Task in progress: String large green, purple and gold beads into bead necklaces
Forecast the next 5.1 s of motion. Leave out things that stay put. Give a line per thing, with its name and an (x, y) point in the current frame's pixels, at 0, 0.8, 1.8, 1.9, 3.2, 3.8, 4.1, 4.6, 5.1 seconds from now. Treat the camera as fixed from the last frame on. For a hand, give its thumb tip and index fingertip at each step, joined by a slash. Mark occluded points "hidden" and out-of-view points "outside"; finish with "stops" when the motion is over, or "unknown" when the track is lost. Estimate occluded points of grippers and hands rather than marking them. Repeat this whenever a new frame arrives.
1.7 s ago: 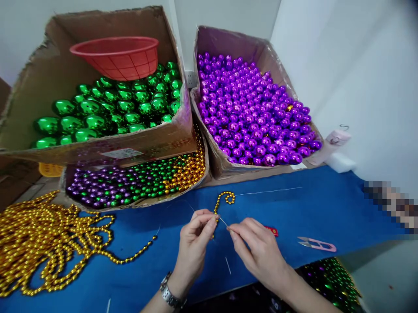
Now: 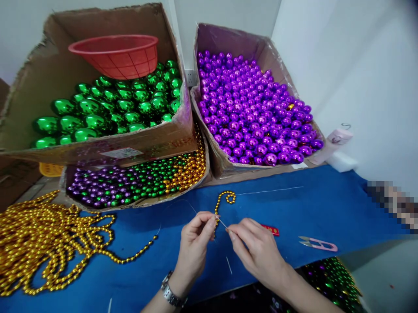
long metal beading needle: (225, 225) (224, 225) (224, 229) (224, 229) (296, 169) (322, 88) (332, 59) hidden (182, 117)
short gold bead strand with thread: (222, 194) (222, 194) (221, 195) (221, 196) (255, 208) (254, 216) (257, 214) (282, 199) (263, 200)
left hand: (216, 221)/(219, 220) (218, 219)/(219, 220) (219, 219)/(222, 220) (219, 220)/(223, 222) (241, 196)/(240, 202) (237, 211)/(235, 218) (243, 204)/(241, 210) (259, 187)/(257, 193) (223, 225)/(222, 230)
right hand: (234, 233)/(226, 236) (232, 234)/(225, 235) (230, 237)/(226, 244) (231, 237)/(225, 241) (283, 149)/(265, 139) (296, 113)/(285, 124) (325, 72)/(307, 94) unknown

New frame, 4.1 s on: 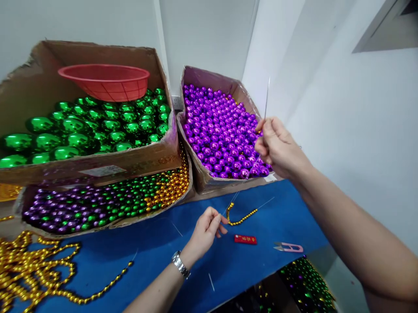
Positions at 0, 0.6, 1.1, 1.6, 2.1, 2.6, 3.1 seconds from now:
long metal beading needle: (265, 115) (259, 7) (174, 144) (196, 187) (179, 207) (176, 211) (173, 215)
short gold bead strand with thread: (236, 223) (252, 207) (248, 212) stops
small green bead: hidden hidden hidden hidden hidden (145, 200) (153, 205)
left hand: (223, 214)/(222, 221) (234, 197)/(233, 203) (206, 239)/(205, 245) (145, 199)/(149, 202) (154, 189)/(159, 188) (142, 199)/(147, 193) (148, 203)/(153, 196)
right hand: (263, 121)/(257, 131) (260, 35)/(237, 61) (190, 158)/(184, 165) (199, 204)/(192, 203) (197, 218)/(189, 214) (192, 222)/(184, 214) (189, 222)/(180, 215)

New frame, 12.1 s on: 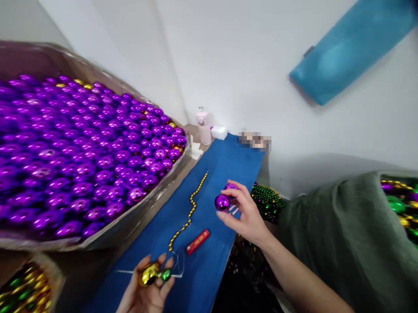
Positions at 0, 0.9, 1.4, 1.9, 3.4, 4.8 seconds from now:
long metal beading needle: (157, 275) (141, 279) (142, 288) hidden outside outside
small green bead: (166, 275) (158, 277) (160, 289) hidden outside outside
large gold bead: (150, 274) (140, 278) (143, 289) hidden outside outside
large purple bead: (222, 203) (182, 210) (163, 202) (116, 193) hidden hidden
large purple bead: (231, 189) (195, 195) (178, 185) (124, 172) hidden hidden
left hand: (147, 271)/(146, 260) (137, 275)/(139, 262) (138, 279)/(147, 269) unknown
right hand: (222, 216)/(223, 195) (189, 214)/(180, 201) (171, 210)/(158, 195) (114, 194)/(85, 178) outside outside

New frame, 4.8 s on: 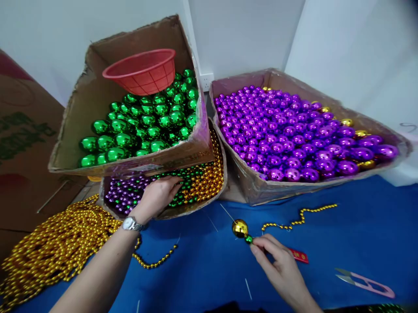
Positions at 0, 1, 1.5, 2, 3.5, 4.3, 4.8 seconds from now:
long metal beading needle: (233, 219) (232, 219) (233, 222) (228, 222) (223, 228) hidden hidden
small green bead: (249, 240) (248, 242) (247, 243) (245, 243) (244, 244) (241, 250) hidden
large gold bead: (240, 229) (240, 230) (240, 230) (236, 232) (231, 234) (234, 241) hidden
small purple bead: hidden hidden hidden hidden (205, 214) (226, 234) hidden
left hand: (180, 184)/(181, 181) (186, 186)/(191, 184) (160, 184)/(163, 182) (152, 187)/(157, 183) (208, 214)/(212, 210) (226, 230)/(228, 230) unknown
right hand: (255, 247)/(251, 251) (254, 249)/(249, 251) (252, 253)/(249, 248) (250, 250)/(246, 250) (256, 252)/(246, 249) (248, 255)/(242, 247) (243, 245)/(236, 246)

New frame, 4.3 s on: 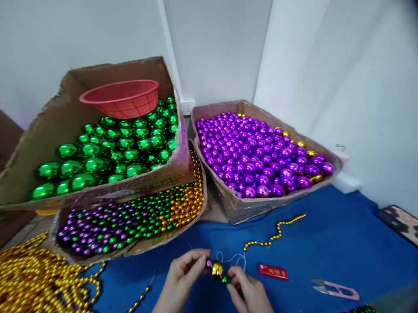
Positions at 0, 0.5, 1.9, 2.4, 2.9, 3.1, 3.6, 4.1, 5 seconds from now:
long metal beading needle: hidden hidden (342, 243) (276, 252) (231, 258) (216, 260) (214, 271) stops
small green bead: (225, 280) hidden (241, 258) stops
large gold bead: (217, 270) hidden (233, 263) stops
small purple bead: (208, 263) hidden (225, 271) stops
large green bead: hidden hidden hidden hidden (173, 231) (179, 233) (179, 231) (196, 250) (189, 259)
right hand: (232, 285)/(226, 276) (225, 273)/(218, 276) (340, 277)/(344, 291) unknown

